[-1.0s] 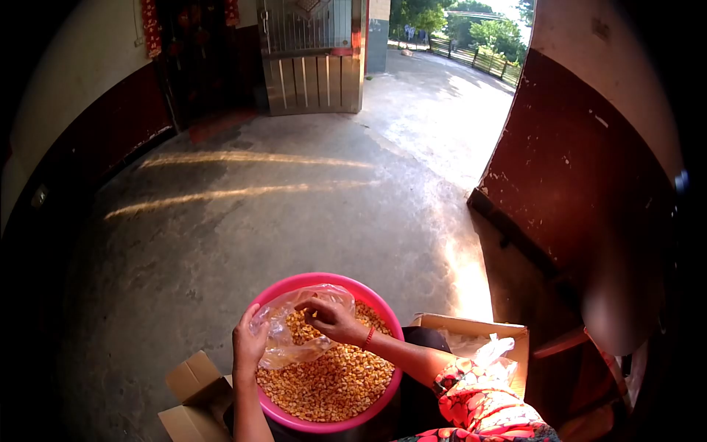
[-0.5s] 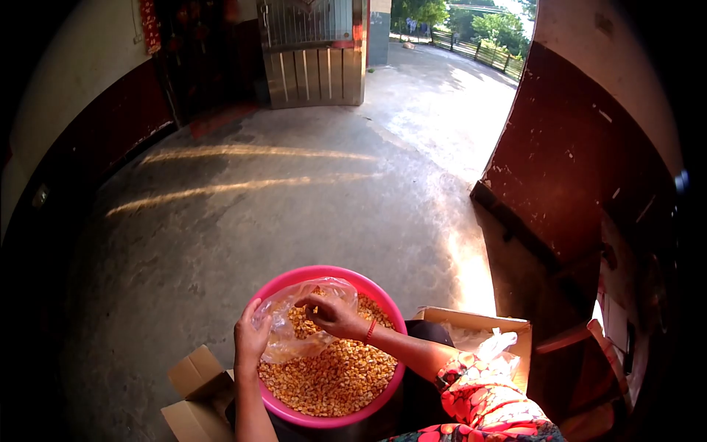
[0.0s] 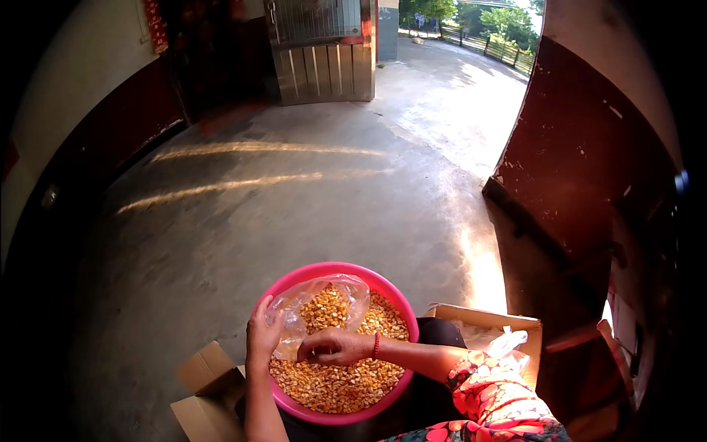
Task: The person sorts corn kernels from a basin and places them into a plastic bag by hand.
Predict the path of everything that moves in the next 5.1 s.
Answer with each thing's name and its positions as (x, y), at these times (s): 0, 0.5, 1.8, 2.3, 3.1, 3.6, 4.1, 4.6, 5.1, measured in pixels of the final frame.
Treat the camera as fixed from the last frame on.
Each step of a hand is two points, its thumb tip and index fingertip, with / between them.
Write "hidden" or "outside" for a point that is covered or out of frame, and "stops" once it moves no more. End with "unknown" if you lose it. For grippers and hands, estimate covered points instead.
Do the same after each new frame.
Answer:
right hand: (314, 360)/(302, 360) (321, 390)/(314, 384) (318, 384)/(317, 379) (318, 385)/(317, 379) (305, 383)/(307, 382) (306, 391)/(312, 395) (305, 361)/(312, 369) (307, 338)/(307, 349) (329, 281)/(325, 291)

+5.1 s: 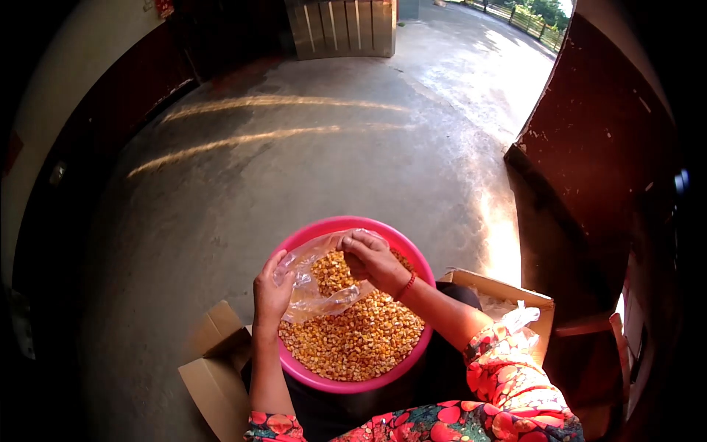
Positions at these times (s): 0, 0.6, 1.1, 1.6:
left hand: (292, 273)/(284, 252) (287, 270)/(280, 251) (259, 262)/(259, 249) (254, 259)/(260, 253)
right hand: (347, 237)/(342, 248) (335, 253)/(328, 243) (364, 235)/(361, 231) (352, 308)/(338, 300)

